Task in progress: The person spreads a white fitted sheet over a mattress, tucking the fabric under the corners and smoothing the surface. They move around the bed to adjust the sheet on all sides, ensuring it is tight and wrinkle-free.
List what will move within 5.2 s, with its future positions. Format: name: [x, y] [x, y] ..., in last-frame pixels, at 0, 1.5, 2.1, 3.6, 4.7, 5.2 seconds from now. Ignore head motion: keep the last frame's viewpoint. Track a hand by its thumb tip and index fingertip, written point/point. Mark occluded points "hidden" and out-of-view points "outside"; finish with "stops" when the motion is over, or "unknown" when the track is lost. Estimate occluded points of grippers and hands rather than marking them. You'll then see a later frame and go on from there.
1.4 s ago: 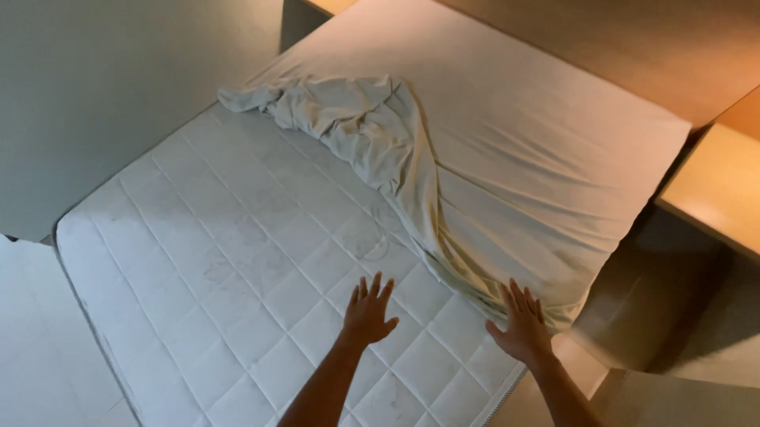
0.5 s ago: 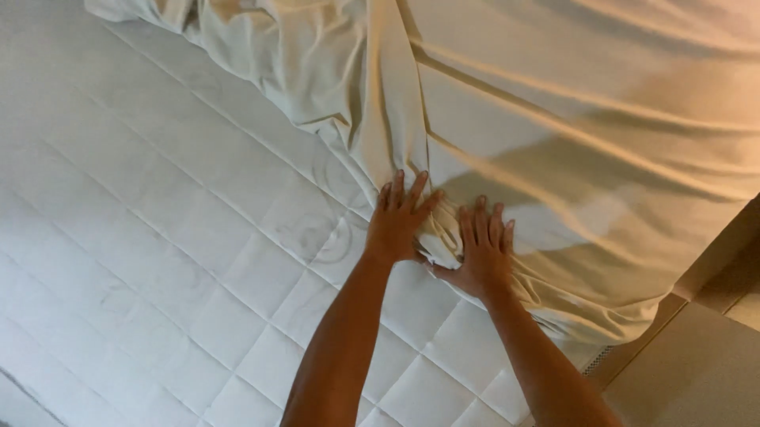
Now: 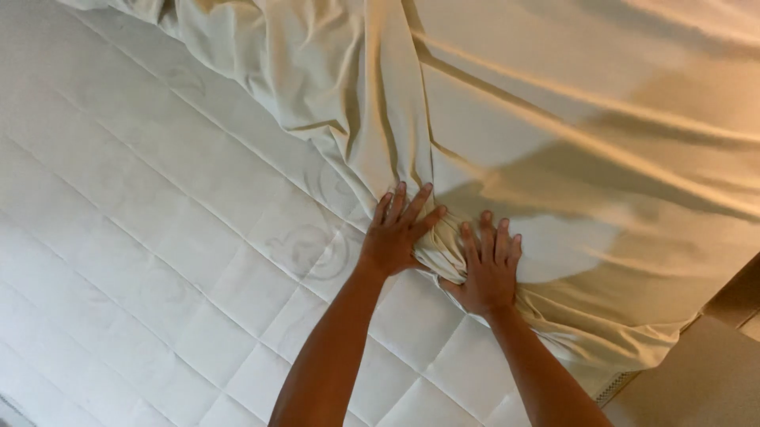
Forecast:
white fitted sheet: [505, 130] [664, 253] [759, 263] outside outside outside
left hand: [430, 265]/[445, 207] [434, 277]/[431, 227] [441, 278]/[428, 232] [461, 285]/[477, 269] [534, 329]/[549, 312] [534, 346]/[550, 329]
right hand: [441, 281]/[467, 225] [451, 292]/[471, 242] [535, 298]/[541, 248] [501, 329]/[507, 287] [572, 322]/[577, 294] [577, 358]/[602, 323]

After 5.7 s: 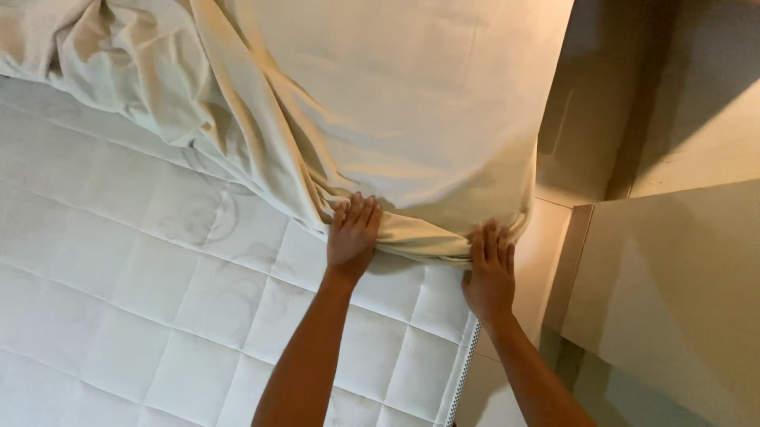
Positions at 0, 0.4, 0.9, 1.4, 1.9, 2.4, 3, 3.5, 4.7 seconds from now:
white fitted sheet: [350, 107] [360, 99] [356, 101] [359, 109] [362, 102] [353, 98] [344, 99] [355, 99] [327, 97]
left hand: [371, 224]/[375, 205] [359, 253]/[363, 234] [358, 223]/[361, 203] [345, 216]/[347, 196] [339, 251]/[336, 233] [341, 263]/[338, 244] [312, 238]/[317, 210] [308, 215]/[311, 196] [288, 269]/[292, 242]
right hand: [473, 268]/[480, 224] [391, 261]/[392, 203] [396, 255]/[391, 213] [396, 256]/[394, 215] [400, 246]/[401, 207] [390, 245]/[377, 213] [354, 256]/[352, 220] [355, 281]/[355, 219] [351, 264]/[352, 221]

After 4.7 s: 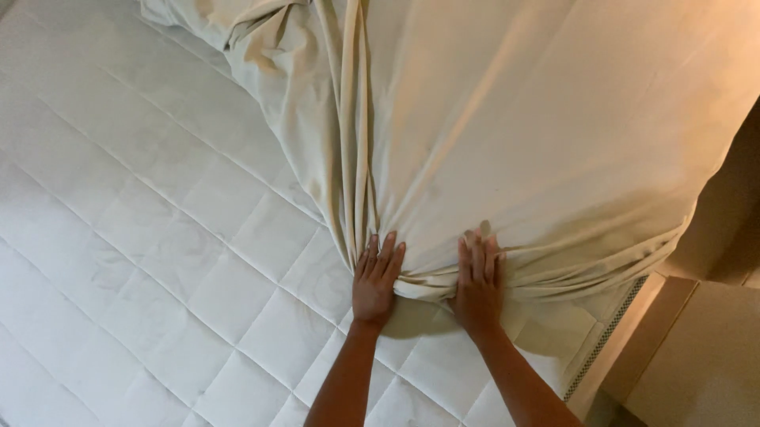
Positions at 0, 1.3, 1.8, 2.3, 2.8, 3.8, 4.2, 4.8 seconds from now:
white fitted sheet: [475, 119] [478, 119] [484, 119] [468, 126] [454, 139] [445, 161] [449, 168] [450, 175]
left hand: [390, 267]/[401, 243] [398, 232]/[413, 203] [403, 224]/[412, 202] [373, 265]/[382, 239] [366, 290]/[371, 267] [366, 296]/[379, 271] [372, 300]/[380, 272] [370, 303]/[377, 265]
right hand: [448, 279]/[465, 238] [430, 273]/[432, 231] [435, 264]/[436, 217] [413, 290]/[406, 233] [413, 290]/[403, 254] [412, 295]/[410, 260] [412, 298]/[411, 262] [460, 278]/[449, 243]

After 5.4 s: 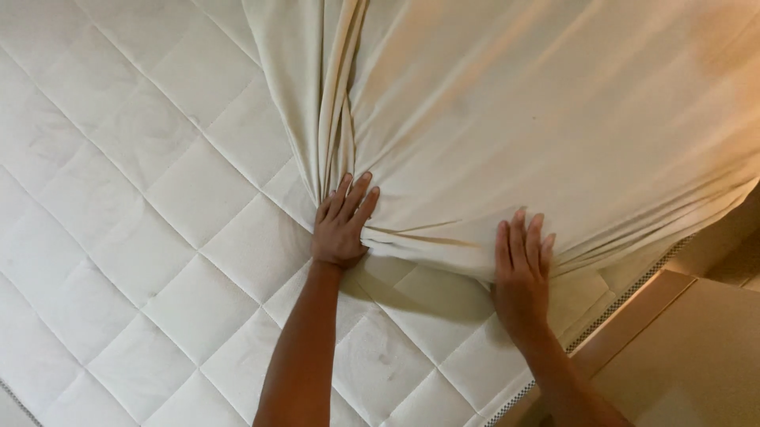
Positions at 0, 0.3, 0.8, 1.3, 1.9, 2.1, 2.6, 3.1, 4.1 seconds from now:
white fitted sheet: [487, 107] [488, 106] [492, 113] [499, 109] [503, 115] [501, 114] [496, 112] [502, 109] [491, 126]
left hand: [361, 219]/[376, 189] [360, 221]/[374, 190] [389, 258]/[395, 191] [476, 273]/[495, 218] [465, 246]/[480, 220] [464, 249]/[481, 221] [455, 255]/[478, 216] [453, 248]/[478, 221] [455, 271]/[479, 225]
right hand: [507, 260]/[506, 221] [502, 265]/[503, 224] [496, 259]/[500, 217] [493, 251]/[503, 220] [506, 251]/[502, 222] [578, 244]/[583, 200] [621, 278]/[640, 236] [592, 293]/[615, 256] [534, 252]/[536, 218]

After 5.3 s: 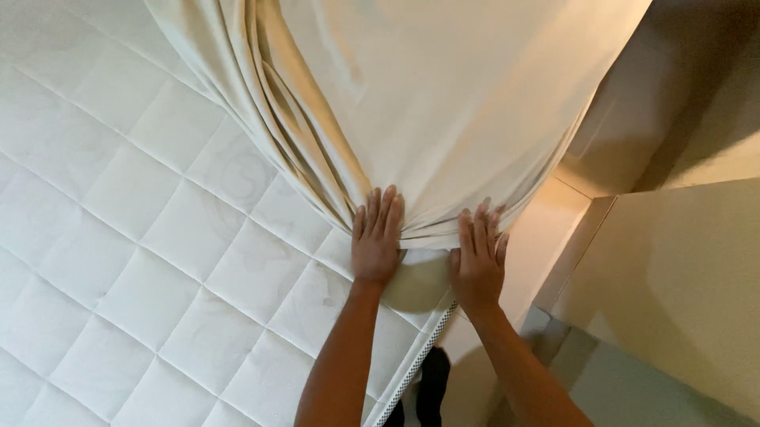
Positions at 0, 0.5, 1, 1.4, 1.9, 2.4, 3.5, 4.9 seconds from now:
white fitted sheet: [398, 89] [400, 92] [404, 91] [401, 92] [396, 87] [404, 85] [399, 88] [369, 96]
left hand: [390, 233]/[396, 196] [395, 232]/[403, 207] [402, 215]/[417, 192] [372, 208]/[376, 186] [359, 247]/[365, 217] [359, 245]/[367, 212] [350, 250]/[368, 215] [326, 261]/[330, 236]
right hand: [458, 250]/[463, 213] [427, 235]/[423, 193] [427, 234]/[422, 202] [423, 235]/[421, 199] [426, 237]/[420, 198] [412, 224]/[402, 188] [413, 247]/[404, 217] [432, 263]/[411, 226]

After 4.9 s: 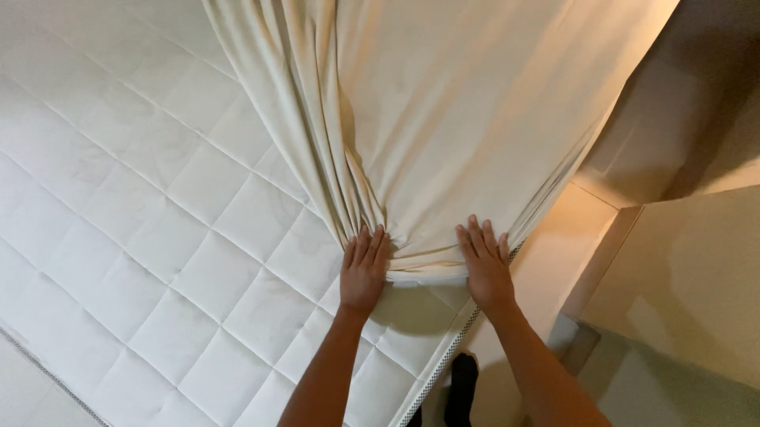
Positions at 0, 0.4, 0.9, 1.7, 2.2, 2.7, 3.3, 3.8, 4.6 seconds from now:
white fitted sheet: [439, 107] [429, 81] outside stops
left hand: [380, 257]/[384, 234] [378, 282]/[378, 237] [308, 306]/[305, 250] outside unknown
right hand: [478, 261]/[460, 226] [469, 282]/[464, 240] [511, 322]/[529, 267] outside unknown

